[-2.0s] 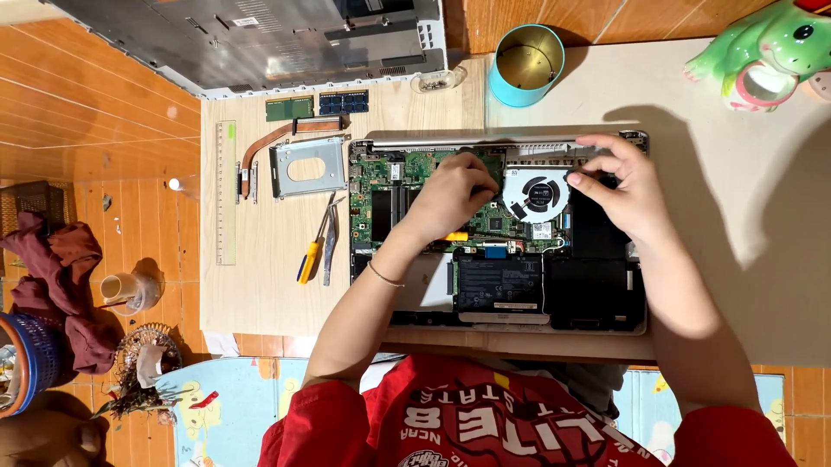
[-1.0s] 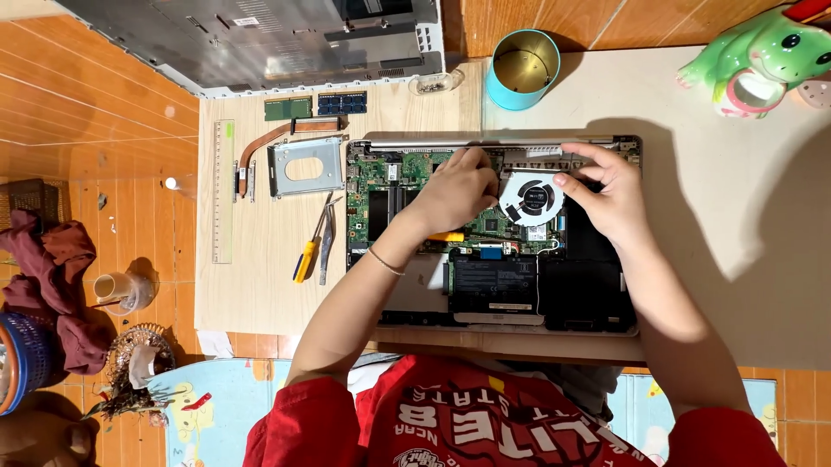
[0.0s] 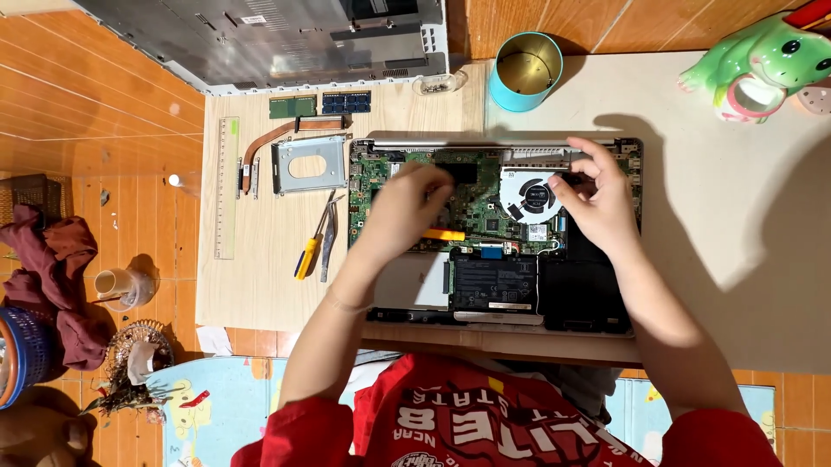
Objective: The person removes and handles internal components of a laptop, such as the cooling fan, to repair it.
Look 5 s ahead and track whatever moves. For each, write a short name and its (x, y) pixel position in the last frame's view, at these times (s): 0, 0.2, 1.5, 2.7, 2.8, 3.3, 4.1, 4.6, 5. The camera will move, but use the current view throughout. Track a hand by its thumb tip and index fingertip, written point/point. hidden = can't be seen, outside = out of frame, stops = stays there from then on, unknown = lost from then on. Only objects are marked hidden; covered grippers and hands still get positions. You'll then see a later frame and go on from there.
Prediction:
yellow and black screwdriver: (312, 241) (325, 227) (424, 264) (462, 235) (464, 240) (471, 241) (298, 256) stops
left hand: (445, 191)/(446, 184) (343, 230)/(345, 223) (426, 274)/(430, 243) (461, 252)/(459, 231) (462, 257)/(461, 238) (473, 251)/(483, 233) (300, 261)/(297, 254) (365, 255)/(367, 237) (441, 253)/(464, 230)
right hand: (553, 183)/(566, 144) (543, 181)/(572, 135) (511, 235)/(508, 178) (516, 223)/(516, 177) (515, 224)/(516, 179) (516, 220)/(516, 177) (518, 230)/(520, 172) (567, 182)/(574, 169) (569, 183)/(573, 166)

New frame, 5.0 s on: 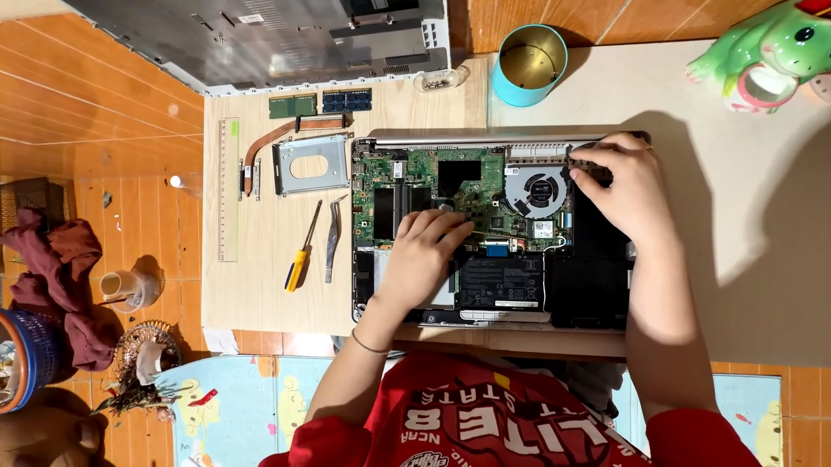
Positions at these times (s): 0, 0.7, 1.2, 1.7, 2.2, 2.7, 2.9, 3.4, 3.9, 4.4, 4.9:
silver laptop cooling fan: (535, 189) (535, 190) (534, 189) (541, 193) (535, 201) (461, 195) (455, 192) (458, 184) (456, 183) (463, 186) (472, 178)
yellow and red screwdriver: (473, 232) (459, 251) (456, 253) stops
left hand: (444, 248)/(467, 225) (439, 276)/(450, 252) (450, 262)/(454, 245) (544, 226)/(548, 173) (549, 216)/(533, 189) (451, 208)/(444, 176) (430, 201)/(417, 163) (423, 171)/(417, 142) (423, 176)/(425, 155) (421, 181)/(417, 168) (431, 167)/(429, 157)
right hand: (572, 173)/(576, 156) (568, 171)/(575, 163) (577, 186)/(574, 165) (576, 186)/(578, 168) (572, 206)/(560, 193) (548, 184)/(536, 173) (519, 210)/(505, 174) (513, 215)/(496, 185) (512, 210)/(499, 189) (503, 197)/(505, 188) (514, 193)/(515, 182)

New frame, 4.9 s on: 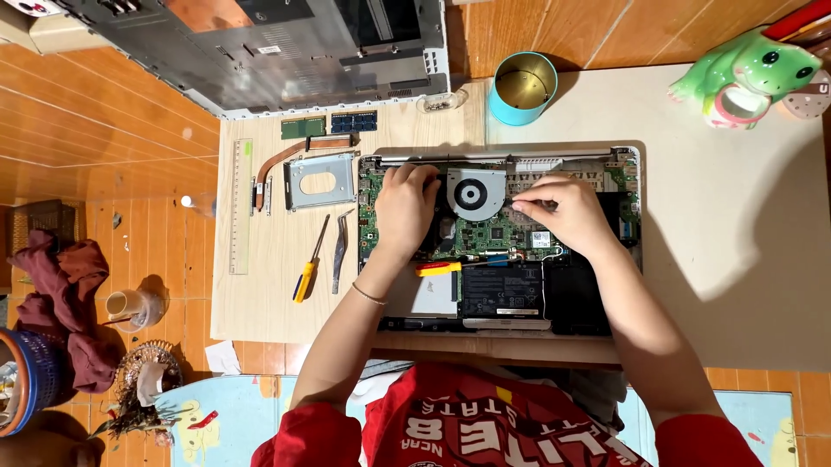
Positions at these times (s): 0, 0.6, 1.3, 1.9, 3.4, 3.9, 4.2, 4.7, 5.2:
yellow and red screwdriver: (458, 266) (458, 266) (462, 261) (438, 263) (442, 267) (441, 268) (443, 271) (476, 288) (480, 288)
left hand: (436, 182)/(434, 173) (436, 181)/(433, 172) (456, 273)/(457, 252) (427, 278)/(428, 258) (435, 280)/(432, 261) (436, 279)/(433, 260) (434, 282)/(433, 264) (464, 291)/(465, 280) (478, 300)/(472, 286)
right hand: (515, 207)/(516, 197) (513, 204)/(516, 195) (664, 216)/(670, 200) (598, 262)/(623, 223) (535, 229)/(520, 205) (539, 244)/(524, 227) (556, 272)/(546, 241) (556, 280)/(561, 242) (564, 254)/(555, 236)

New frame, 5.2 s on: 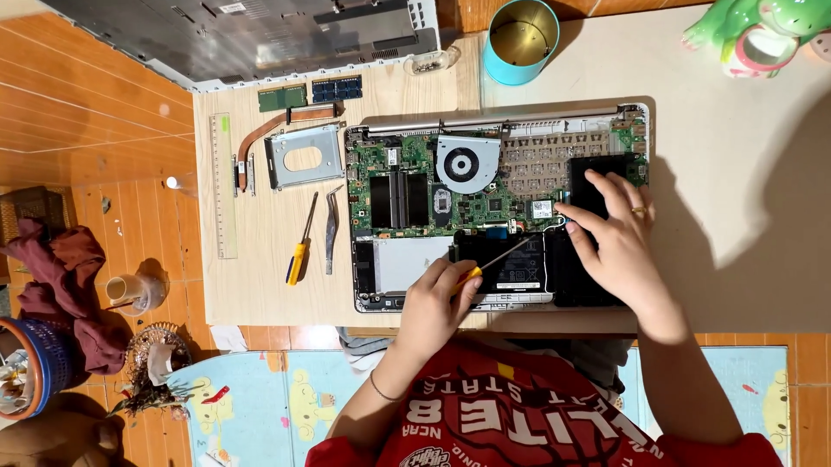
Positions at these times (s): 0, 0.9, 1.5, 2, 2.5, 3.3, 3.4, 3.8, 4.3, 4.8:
yellow and red screwdriver: (478, 271) (466, 261) (455, 271) (457, 258) (458, 245) (527, 173) (536, 172) (554, 183) hidden hidden
opened laptop with exposed motherboard: (499, 211) (499, 211) (499, 211) (501, 205) (504, 192) stops
left hand: (479, 280)/(471, 266) (464, 274)/(462, 259) (448, 283)/(448, 258) (453, 272)/(450, 245) (452, 259)/(451, 234) (508, 183)/(511, 179) (518, 182)/(514, 180) (529, 187)/(525, 185) (543, 189)/(537, 184) (589, 191)/(583, 196)
right hand: (568, 226)/(559, 208) (579, 206)/(581, 197) (584, 204)/(628, 148) (586, 198)/(633, 145) (586, 178)/(629, 116) (573, 214)/(564, 201) (571, 217)/(562, 202) (570, 215)/(561, 200) (569, 218)/(568, 205) (580, 230)/(579, 208)

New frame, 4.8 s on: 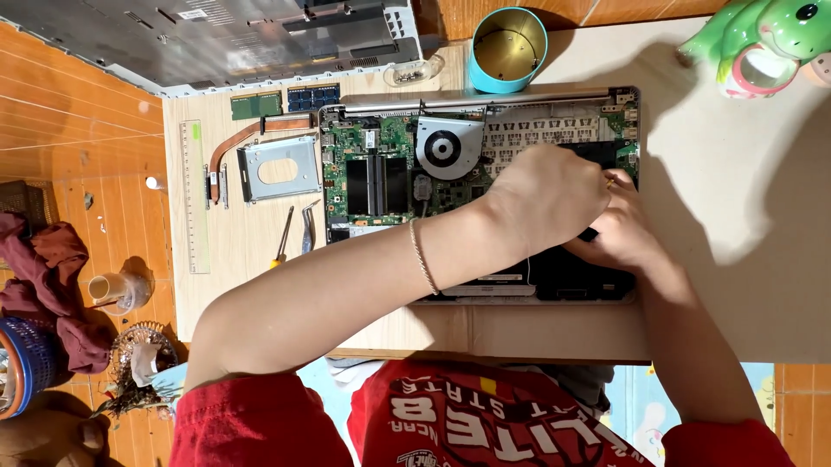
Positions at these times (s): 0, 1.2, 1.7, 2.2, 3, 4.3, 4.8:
left hand: (570, 201)/(565, 205) (567, 191)/(575, 175) (573, 186)/(571, 178) (569, 187)/(564, 192) (580, 184)/(575, 178) (563, 193)/(559, 194) (540, 181)/(535, 187)
right hand: (565, 238)/(563, 216) (560, 224)/(560, 212) (560, 225)/(560, 209) (563, 228)/(565, 208) (570, 222)/(575, 208) (569, 220)/(573, 201) (562, 215)/(565, 199)

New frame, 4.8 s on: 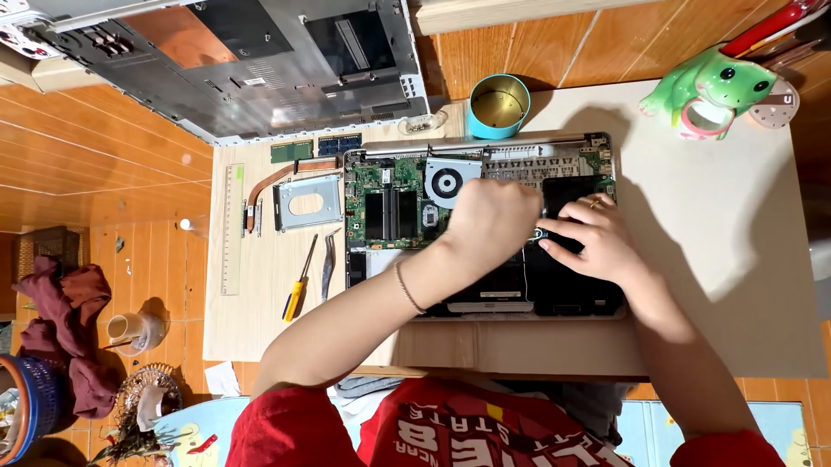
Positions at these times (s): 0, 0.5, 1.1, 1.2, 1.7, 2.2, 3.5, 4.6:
yellow and red screwdriver: hidden (428, 235) (412, 265) stops
metal tweezers: (328, 269) (328, 269) (328, 269) (328, 269) (328, 269) (326, 263) (508, 291) (491, 224)
left hand: (520, 210)/(516, 216) (421, 249)/(414, 234) (409, 279)/(401, 264) (411, 282)/(400, 265) (327, 280)/(314, 277) (315, 273)/(313, 271) (502, 303)/(505, 288) (507, 233)/(503, 220)
right hand: (543, 243)/(545, 229) (540, 241)/(536, 223) (541, 241)/(536, 222) (540, 241)/(536, 221) (543, 235)/(539, 217) (552, 229)/(549, 216) (523, 289)/(532, 277) (545, 222)/(541, 214)

